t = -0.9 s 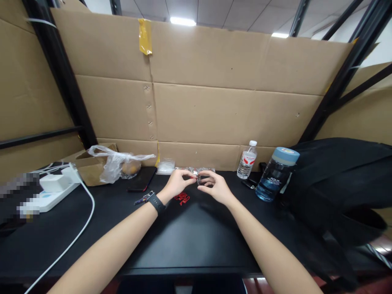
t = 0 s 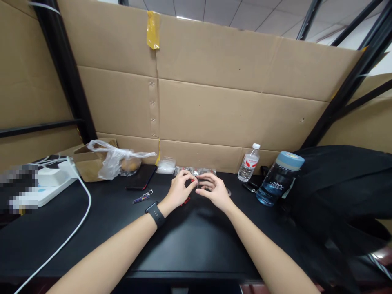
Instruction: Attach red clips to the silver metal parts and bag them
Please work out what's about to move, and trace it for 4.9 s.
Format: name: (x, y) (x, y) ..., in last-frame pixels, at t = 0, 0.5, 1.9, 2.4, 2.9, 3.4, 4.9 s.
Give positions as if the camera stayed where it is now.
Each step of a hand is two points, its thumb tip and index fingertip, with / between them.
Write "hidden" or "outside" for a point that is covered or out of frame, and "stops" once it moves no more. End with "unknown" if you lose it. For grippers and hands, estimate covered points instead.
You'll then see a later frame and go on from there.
silver metal disc: (198, 182) (198, 183) (196, 182) (197, 183) (201, 191) (202, 195) (202, 195)
silver metal disc: hidden hidden hidden hidden hidden (224, 192) (198, 181)
small red clip: (196, 180) (196, 181) hidden (199, 183) (204, 192) (204, 193) hidden
left hand: (197, 182)/(197, 183) (197, 183)/(197, 183) (196, 182)/(197, 185) (195, 181)/(198, 180) (190, 187)/(191, 189) (188, 201)/(188, 203) (196, 181)/(197, 183)
right hand: (198, 192)/(200, 178) (197, 193)/(201, 182) (197, 192)/(201, 185) (202, 184)/(201, 187) (206, 185)/(206, 188) (225, 195)/(221, 185) (197, 190)/(200, 177)

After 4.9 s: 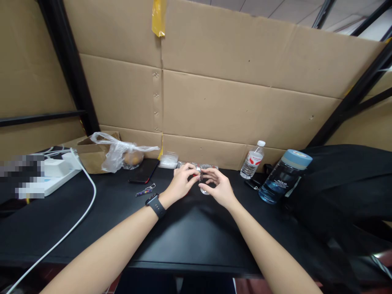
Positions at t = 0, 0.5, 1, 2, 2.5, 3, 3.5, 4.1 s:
silver metal disc: (205, 190) (205, 190) (205, 190) (205, 190) (205, 190) (205, 190) (201, 181) (201, 181)
silver metal disc: (202, 176) (202, 177) (204, 177) (200, 192) (198, 189) (196, 185) (199, 180) (199, 181)
small red clip: hidden hidden hidden hidden hidden (206, 187) (203, 181) (203, 179)
small red clip: (198, 174) (199, 177) (202, 179) (202, 189) (197, 185) (195, 183) (197, 178) (197, 179)
left hand: (199, 176)/(201, 178) (199, 177)/(200, 176) (200, 180)/(201, 179) (203, 193)/(202, 192) (198, 186)/(197, 188) (197, 183)/(195, 185) (199, 178)/(198, 179) (197, 181)/(199, 181)
right hand: (200, 185)/(204, 172) (201, 185)/(203, 180) (203, 183)/(203, 184) (204, 189)/(204, 190) (208, 188)/(207, 187) (207, 186)/(205, 187) (202, 180)/(203, 180) (201, 185)/(200, 174)

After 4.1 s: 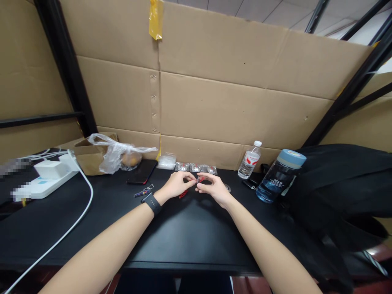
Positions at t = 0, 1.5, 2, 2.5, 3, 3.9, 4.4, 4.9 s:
silver metal disc: (198, 181) (216, 179) (216, 194) (207, 193) (203, 190) (199, 181) (201, 187) (199, 183)
silver metal disc: (197, 181) (215, 179) (215, 194) (206, 193) (203, 190) (199, 181) (200, 187) (199, 183)
small red clip: (201, 180) (213, 183) (215, 201) (209, 192) hidden hidden (202, 186) (200, 184)
left hand: (195, 181)/(197, 182) (207, 204)/(206, 201) (203, 208)/(208, 202) (203, 210)/(208, 204) (202, 209)/(207, 203) (193, 183)/(194, 176) (198, 190)/(198, 187) (191, 181)/(194, 183)
right hand: (199, 185)/(198, 175) (217, 187)/(213, 174) (217, 204)/(215, 196) (208, 197)/(210, 194) (207, 188)/(206, 184) (206, 185)/(205, 182) (204, 193)/(200, 186) (202, 186)/(201, 178)

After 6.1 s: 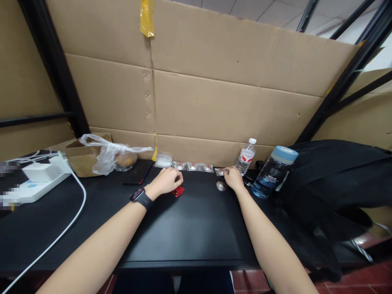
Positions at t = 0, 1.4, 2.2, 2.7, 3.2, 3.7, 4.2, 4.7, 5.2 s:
silver metal disc: (221, 185) (201, 175) (196, 176) (196, 176) (195, 176) (196, 176) (195, 176) (195, 182) (201, 188)
small red clip: hidden (188, 171) (193, 174) (193, 174) (192, 174) (194, 174) (194, 175) (197, 182) (204, 186)
left hand: (181, 180)/(182, 183) (189, 173)/(189, 174) (193, 175)/(194, 176) (192, 175)/(194, 176) (191, 176)/(192, 176) (193, 175)/(195, 176) (193, 176)/(194, 176) (197, 186)/(199, 180) (184, 192)/(183, 191)
right hand: (225, 172)/(223, 171) (200, 183)/(200, 171) (194, 183)/(200, 175) (194, 184)/(199, 177) (193, 184)/(199, 177) (195, 183)/(199, 176) (197, 178)/(197, 178) (200, 180)/(200, 183) (207, 182)/(207, 183)

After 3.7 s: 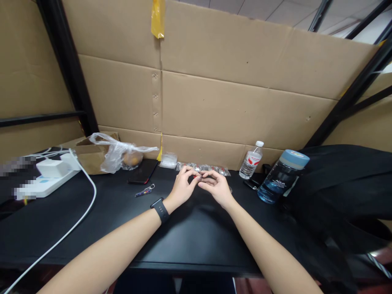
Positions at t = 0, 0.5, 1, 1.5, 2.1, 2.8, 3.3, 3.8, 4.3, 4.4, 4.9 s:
silver metal disc: (202, 178) (201, 178) (201, 184) (207, 190) stops
silver metal disc: hidden hidden hidden hidden (226, 187) (205, 176) (200, 177) (202, 178) (201, 184) (202, 184) (196, 189)
small red clip: (199, 176) (199, 176) (202, 184) (209, 189) (208, 188) hidden hidden hidden hidden hidden hidden
small red clip: hidden hidden hidden hidden (188, 194) (196, 178) (197, 177) (200, 181) (199, 185) stops
left hand: (199, 177)/(200, 178) (199, 178)/(200, 178) (202, 188)/(204, 182) (188, 194)/(188, 193) (188, 195)/(186, 194) (196, 179)/(196, 179) (197, 178)/(198, 179) (200, 181)/(200, 181) (198, 181)/(201, 179) (200, 185)/(202, 181) (199, 187)/(199, 187)
right hand: (200, 185)/(205, 178) (203, 180)/(203, 180) (205, 182)/(205, 185) (212, 185)/(212, 185) (227, 193)/(222, 183) (205, 184)/(206, 172) (198, 186)/(202, 178) (202, 181)/(202, 183) (202, 185)/(202, 187) (202, 186)/(202, 187) (205, 185)/(202, 182)

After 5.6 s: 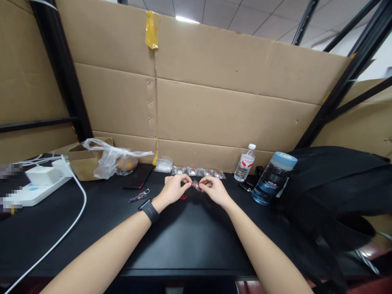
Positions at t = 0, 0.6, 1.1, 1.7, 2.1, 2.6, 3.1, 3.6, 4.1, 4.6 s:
silver metal disc: (200, 186) (195, 186) (200, 183) (202, 182) (210, 176) (216, 179) (213, 196) (205, 196) (202, 190) (200, 191)
silver metal disc: (194, 185) (193, 186) (199, 183) (201, 182) (208, 176) (215, 179) (212, 196) (204, 196) (202, 190) (200, 191)
small clear plastic bag: hidden hidden (165, 165) (163, 164) (178, 169) (205, 193) (200, 191) (198, 190) (201, 195) (201, 193)
small red clip: (202, 186) (197, 186) (203, 184) (205, 182) (213, 177) (219, 181) (213, 195) (208, 195) hidden hidden
small red clip: (191, 184) (191, 186) (194, 184) (196, 183) (204, 177) (212, 180) hidden hidden hidden hidden
left hand: (191, 184)/(191, 185) (192, 185)/(192, 186) (163, 169)/(166, 168) (160, 169)/(161, 171) (180, 176)/(181, 176) (203, 208)/(206, 205) (201, 208)/(206, 202) (202, 212)/(207, 205) (199, 206)/(203, 205) (195, 192)/(196, 193)
right hand: (199, 185)/(199, 187) (196, 188)/(195, 180) (197, 190)/(198, 178) (199, 189)/(200, 177) (205, 183)/(206, 172) (213, 187)/(211, 176) (211, 207)/(212, 202) (207, 201)/(207, 197) (203, 192)/(205, 186) (208, 194)/(207, 192)

